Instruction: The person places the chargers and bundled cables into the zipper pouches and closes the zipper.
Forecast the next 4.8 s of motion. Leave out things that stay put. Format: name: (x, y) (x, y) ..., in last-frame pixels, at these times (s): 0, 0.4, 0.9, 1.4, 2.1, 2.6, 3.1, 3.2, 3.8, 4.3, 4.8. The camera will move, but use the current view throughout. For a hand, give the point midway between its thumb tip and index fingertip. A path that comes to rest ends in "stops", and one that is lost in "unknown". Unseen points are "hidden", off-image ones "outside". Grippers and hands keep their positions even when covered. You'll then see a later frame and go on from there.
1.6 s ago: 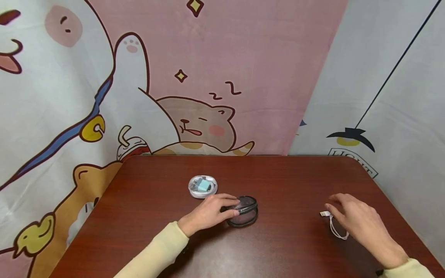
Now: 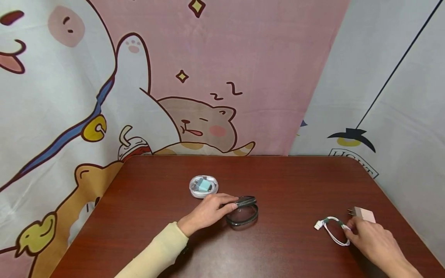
coiled white USB cable with green tie: (334, 230) (320, 220) (280, 209) (255, 207) (246, 216) (242, 216) (242, 214) (242, 213) (244, 216) stops
right hand: (352, 231) (337, 220) (295, 206) (266, 204) (256, 209) (251, 210) (254, 224) (256, 223) (260, 219) (317, 204) (365, 211)

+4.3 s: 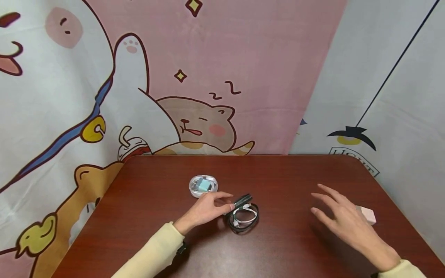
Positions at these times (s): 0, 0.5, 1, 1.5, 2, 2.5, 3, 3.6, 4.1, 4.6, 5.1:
pink wall charger: (367, 215) (367, 215) (363, 215) (353, 210) (299, 204) (259, 208) (244, 211) stops
left hand: (238, 202) (238, 203) (238, 203) (238, 204) (238, 203) (238, 203) (238, 203) (238, 203) (241, 204) (248, 214) (250, 221)
right hand: (317, 203) (365, 210) (372, 219) (364, 214) (307, 206) (267, 210) (253, 215) (253, 219) (266, 208) (276, 203) (280, 205)

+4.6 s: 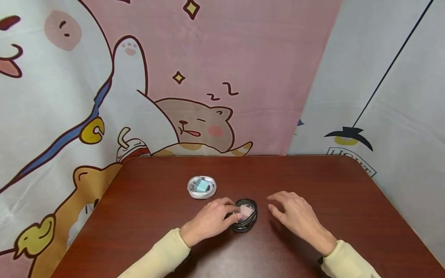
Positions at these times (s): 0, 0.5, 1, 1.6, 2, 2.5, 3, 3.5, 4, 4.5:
black zipper pouch with clear lid: (243, 215) (244, 216) (240, 215) (236, 213) (235, 211) (234, 208) (235, 204) (236, 204) (235, 208) (235, 211)
pink wall charger: (245, 212) (245, 212) hidden hidden hidden hidden hidden hidden (233, 205) (232, 207)
right hand: (274, 203) (278, 205) (280, 206) (274, 207) (263, 212) (249, 223) (250, 218) (253, 214) (259, 215) (260, 216)

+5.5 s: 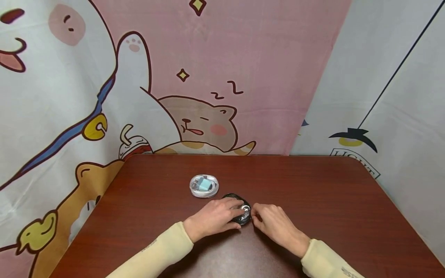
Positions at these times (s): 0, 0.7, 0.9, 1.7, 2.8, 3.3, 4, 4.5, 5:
left hand: (248, 220) (242, 224) (240, 226) (235, 223) (243, 221) (237, 221) (246, 220) (242, 223) (241, 226)

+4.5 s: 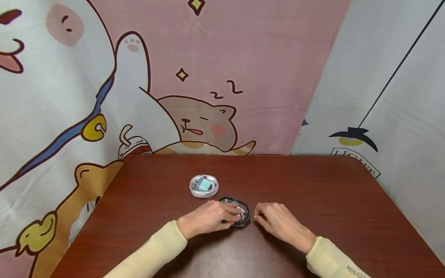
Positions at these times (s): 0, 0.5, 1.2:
right hand: (261, 218) (258, 213) (254, 208)

